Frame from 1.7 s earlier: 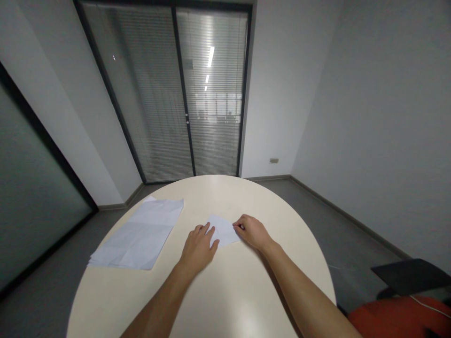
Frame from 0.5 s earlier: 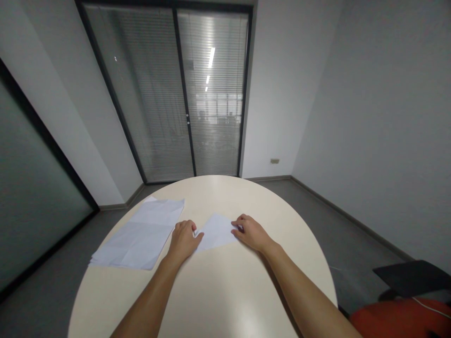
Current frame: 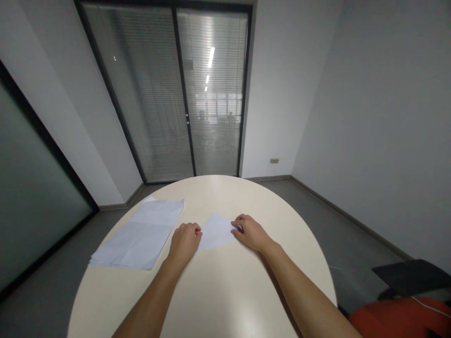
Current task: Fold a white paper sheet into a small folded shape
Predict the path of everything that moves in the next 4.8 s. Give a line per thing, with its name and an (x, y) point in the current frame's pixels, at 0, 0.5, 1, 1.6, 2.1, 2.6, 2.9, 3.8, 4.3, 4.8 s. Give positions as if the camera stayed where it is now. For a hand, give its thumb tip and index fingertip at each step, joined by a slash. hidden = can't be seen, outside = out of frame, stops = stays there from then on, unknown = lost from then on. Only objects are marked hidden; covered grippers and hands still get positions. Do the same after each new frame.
folded white paper: (216, 232) (217, 231) (218, 227) (220, 228) (218, 226) stops
left hand: (199, 233)/(200, 233) (199, 234)/(199, 238) (210, 242)/(209, 232) (210, 242)/(210, 238) (210, 240)/(209, 240) (210, 239)/(207, 241) (210, 238)/(206, 242) (201, 232)/(204, 225) (199, 233)/(206, 226) (204, 236)/(213, 234)
right hand: (234, 231)/(233, 230) (233, 231)/(234, 232) (235, 226)/(234, 228) (236, 225)/(234, 229) (230, 230)/(235, 232) (233, 232)/(233, 221) (232, 235)/(234, 219) (240, 221)/(235, 213) (242, 221)/(233, 215) (242, 222)/(234, 219)

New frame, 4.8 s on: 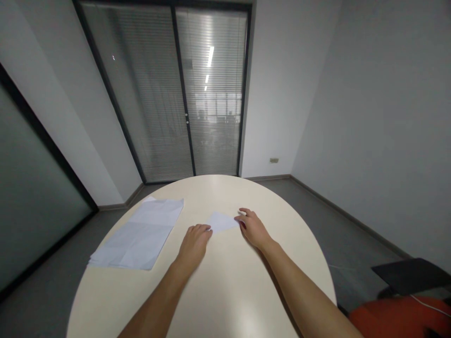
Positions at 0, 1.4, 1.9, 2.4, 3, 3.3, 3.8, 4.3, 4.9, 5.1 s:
folded white paper: (221, 223) (215, 235) (217, 236) (218, 233) (219, 233) (218, 236) (219, 237) (218, 231) (219, 227) (221, 227)
left hand: (205, 237)/(214, 234) (212, 238)/(210, 229) (218, 245)/(219, 232) (219, 246)/(219, 234) (220, 245)/(217, 239) (215, 239)/(217, 240) (220, 244)/(219, 238) (217, 243)/(218, 237) (218, 237)/(218, 239) (217, 241)/(220, 239)
right hand: (242, 222)/(234, 219) (226, 237)/(222, 238) (229, 233)/(223, 227) (230, 235)/(225, 232) (227, 237)/(223, 231) (229, 235)/(224, 232) (229, 236)/(223, 232) (231, 237)/(224, 237) (227, 239)/(221, 237) (227, 236)/(224, 239)

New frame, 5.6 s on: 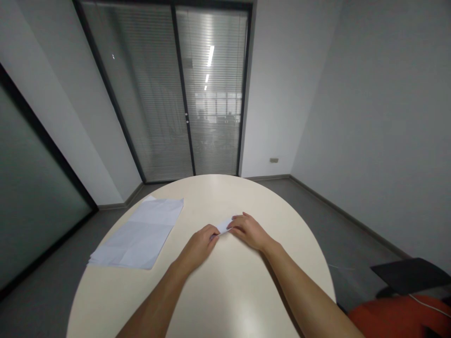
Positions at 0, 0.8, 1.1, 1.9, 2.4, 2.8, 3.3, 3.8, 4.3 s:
left hand: (217, 237)/(220, 238) (213, 228)/(211, 231) (211, 227)/(209, 229) (207, 224)/(203, 221) (206, 230)/(201, 223) (214, 237)/(220, 229) (218, 240)/(227, 237) (215, 240)/(223, 235) (213, 237)/(218, 233)
right hand: (231, 230)/(227, 230) (233, 224)/(229, 221) (235, 222)/(228, 218) (236, 224)/(228, 219) (236, 226)/(229, 220) (235, 225)/(227, 220) (230, 229)/(222, 226) (230, 232)/(225, 234) (231, 232)/(230, 233)

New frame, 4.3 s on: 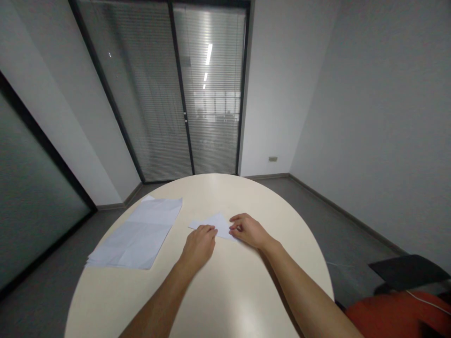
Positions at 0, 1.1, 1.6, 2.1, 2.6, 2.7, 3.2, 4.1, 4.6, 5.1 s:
left hand: (213, 237)/(218, 232) (213, 234)/(215, 232) (212, 235)/(216, 231) (211, 234)/(217, 230) (203, 229)/(203, 223) (202, 230)/(200, 221) (201, 231)/(195, 227) (202, 231)/(201, 227) (203, 233)/(202, 233) (200, 234)/(208, 233)
right hand: (232, 231)/(230, 232) (235, 229)/(235, 226) (233, 232)/(231, 231) (235, 227)/(231, 226) (239, 223)/(235, 224) (239, 223)/(235, 223) (240, 223)/(236, 225) (239, 224)/(235, 222) stops

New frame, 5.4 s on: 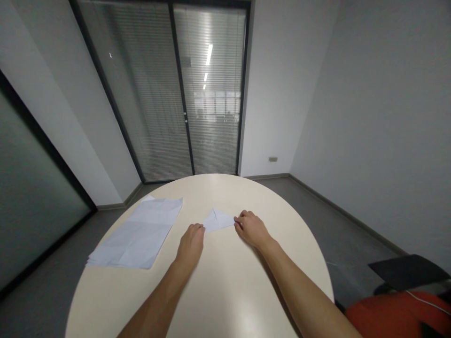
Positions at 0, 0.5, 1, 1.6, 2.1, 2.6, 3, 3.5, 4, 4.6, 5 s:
left hand: (199, 234)/(207, 232) (200, 233)/(207, 233) (203, 232)/(207, 235) (205, 233)/(207, 230) (205, 230)/(206, 231) (205, 230)/(205, 231) (204, 229)/(205, 231) (203, 226)/(204, 228) (210, 228)/(210, 223) (207, 225)/(209, 217) (211, 231)/(215, 224)
right hand: (237, 223)/(235, 224) (242, 222)/(242, 225) (236, 226)/(237, 229) (235, 223)/(235, 225) (234, 223)/(235, 224) (237, 222)/(234, 221) (237, 218)/(234, 216) (237, 216)/(233, 214) (233, 216)/(227, 214) (221, 234)/(215, 234) (221, 240)/(216, 239)

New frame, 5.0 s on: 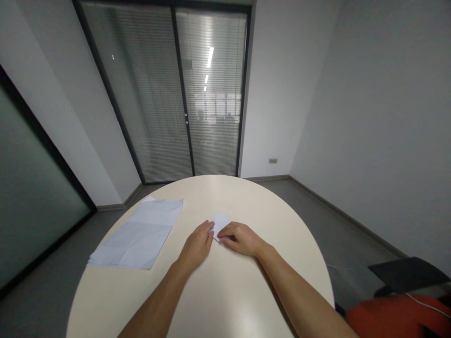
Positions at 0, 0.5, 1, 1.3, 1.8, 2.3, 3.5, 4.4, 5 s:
folded white paper: (219, 226) (219, 231) (219, 232) (219, 231) (220, 231) (220, 229) (222, 230) (225, 238) (226, 238)
left hand: (212, 232)/(215, 224) (216, 238)/(216, 227) (215, 237)/(214, 227) (215, 237)/(214, 227) (215, 238)/(215, 227) (214, 236)/(215, 227) (213, 237)/(217, 229) (217, 244)/(224, 242) (216, 245)/(227, 237)
right hand: (222, 241)/(216, 240) (223, 242)/(219, 222) (223, 239)/(221, 222) (224, 234)/(223, 221) (226, 228)/(228, 214) (227, 230)/(230, 215) (234, 224)/(232, 216) (229, 229)/(220, 223) (229, 229)/(224, 219)

